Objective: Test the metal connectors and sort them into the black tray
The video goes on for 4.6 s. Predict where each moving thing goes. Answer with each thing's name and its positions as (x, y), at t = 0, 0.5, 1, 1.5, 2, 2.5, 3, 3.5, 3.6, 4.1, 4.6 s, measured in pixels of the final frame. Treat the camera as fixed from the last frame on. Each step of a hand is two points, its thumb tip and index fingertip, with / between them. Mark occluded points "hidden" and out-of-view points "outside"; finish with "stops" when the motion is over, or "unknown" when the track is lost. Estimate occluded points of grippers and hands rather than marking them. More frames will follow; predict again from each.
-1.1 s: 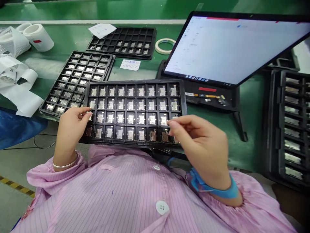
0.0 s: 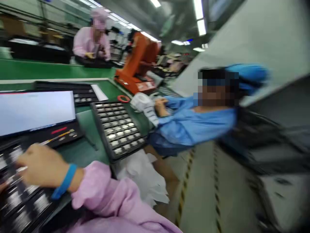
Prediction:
small metal connector: hidden hidden (11, 169) outside outside outside outside outside outside outside (7, 171)
small metal connector: hidden hidden (27, 162) (16, 178) (19, 183) (19, 185) (18, 186) (17, 187) (16, 188) (25, 165) (22, 162)

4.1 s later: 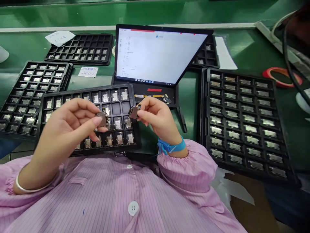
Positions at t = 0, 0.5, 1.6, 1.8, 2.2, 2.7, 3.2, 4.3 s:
small metal connector: (102, 120) (114, 109) hidden hidden (110, 109) stops
small metal connector: (134, 113) (125, 107) hidden hidden (119, 108) stops
small metal connector: hidden hidden (91, 118) (94, 130) (98, 132) (106, 136) (105, 137) (106, 138)
small metal connector: (106, 111) hidden (98, 117) (96, 130) (105, 136) (113, 135) (113, 136) (114, 138)
left hand: (106, 115)/(99, 111) (117, 106)/(114, 106) (92, 114)/(89, 112) (96, 125)/(93, 122) (108, 132)/(100, 126) (104, 130)/(108, 128) (105, 131)/(108, 128) (105, 137)/(107, 130)
right hand: (135, 112)/(141, 113) (129, 106)/(127, 105) (104, 115)/(106, 110) (105, 127)/(109, 110) (113, 134)/(118, 137) (120, 132)/(126, 139) (119, 132)/(126, 140) (120, 134)/(127, 143)

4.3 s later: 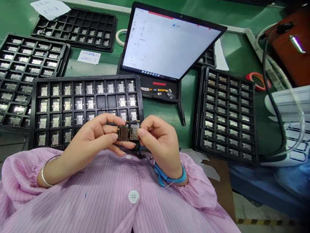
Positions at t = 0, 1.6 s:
small metal connector: (124, 133) (56, 92)
small metal connector: (135, 132) (124, 119)
left hand: (123, 132)/(123, 124) (59, 92)/(56, 85)
right hand: (138, 128)/(144, 137) (129, 116)/(135, 126)

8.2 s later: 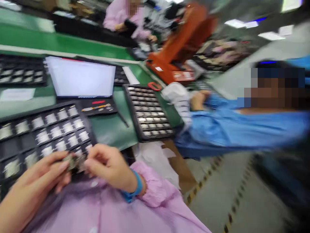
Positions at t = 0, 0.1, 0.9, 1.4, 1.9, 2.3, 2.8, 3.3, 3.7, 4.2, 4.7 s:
small metal connector: hidden (70, 164) (61, 172) (61, 173) (62, 171) (63, 170) (64, 169) (62, 169) (60, 171) (46, 171) outside
small metal connector: (80, 162) (82, 162) (77, 166) (77, 168) (78, 167) (76, 167) (78, 165) (77, 164) (76, 165) (61, 169) (22, 137)
right hand: (77, 170)/(86, 167) (82, 158)/(89, 162) (81, 162)/(88, 168) (81, 164)/(88, 170) (83, 163)/(88, 169) (81, 163)/(88, 169) (81, 160)/(89, 166) (81, 161)/(89, 167) (79, 162)/(88, 169) (65, 166)/(72, 170) (27, 134)/(30, 137)

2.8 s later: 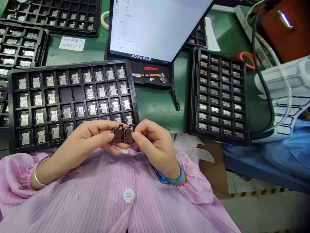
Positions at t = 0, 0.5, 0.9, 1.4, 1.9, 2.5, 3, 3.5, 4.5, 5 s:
small metal connector: (117, 135) (116, 134) (114, 135) (102, 130) (58, 94) hidden hidden hidden (57, 94) (57, 94)
small metal connector: (128, 135) (127, 134) (126, 135) (110, 132) (71, 90) hidden hidden hidden (66, 93) (66, 93)
small metal connector: (38, 98) (38, 98) (38, 98) (38, 98) (38, 98) (38, 98) (36, 99) (31, 98) (31, 132) (37, 133)
small metal connector: (51, 97) (51, 97) (51, 97) (51, 97) (51, 97) (51, 97) (53, 97) (46, 95) (64, 126) (78, 124)
left hand: (118, 132)/(127, 127) (116, 126)/(128, 125) (114, 127)/(127, 126) (113, 133)/(114, 126) (60, 91)/(63, 91) (19, 96)/(26, 92) (43, 102)/(41, 96) (38, 102)/(37, 98) (43, 130)/(36, 123) (42, 129)/(40, 123)
right hand: (132, 132)/(138, 140) (132, 132)/(138, 141) (129, 132)/(137, 142) (116, 131)/(122, 137) (82, 88)/(84, 92) (65, 95)/(65, 98) (55, 95)/(54, 93) (48, 94)/(38, 88) (53, 124)/(66, 129) (63, 121)/(75, 124)

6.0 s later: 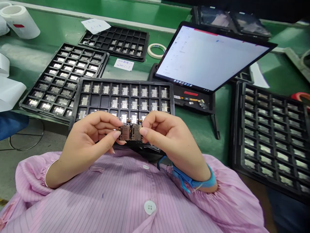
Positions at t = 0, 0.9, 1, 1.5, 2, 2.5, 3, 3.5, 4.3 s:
black compartment tray: (124, 112) (124, 112) (124, 112) (124, 112) (124, 112) (124, 112) (124, 112) (125, 113) (117, 116)
small metal connector: (124, 133) (124, 132) (124, 132) (120, 129) (98, 96) (94, 98) (95, 101) stops
small metal connector: (136, 133) (136, 132) (135, 132) (130, 132) (105, 102) stops
left hand: (121, 131)/(121, 125) (120, 130)/(121, 124) (120, 130)/(121, 124) (132, 131)/(120, 124) (105, 98)/(99, 93) (96, 91)/(92, 92) (90, 101)/(85, 98) (90, 102)/(85, 99) (83, 107)/(80, 101)
right hand: (137, 129)/(146, 133) (138, 128)/(146, 133) (138, 128)/(146, 134) (133, 129)/(140, 135) (137, 128)/(137, 131) (141, 129)/(141, 133) (177, 111)/(176, 115) (193, 102)/(193, 106) (167, 94)/(167, 91)

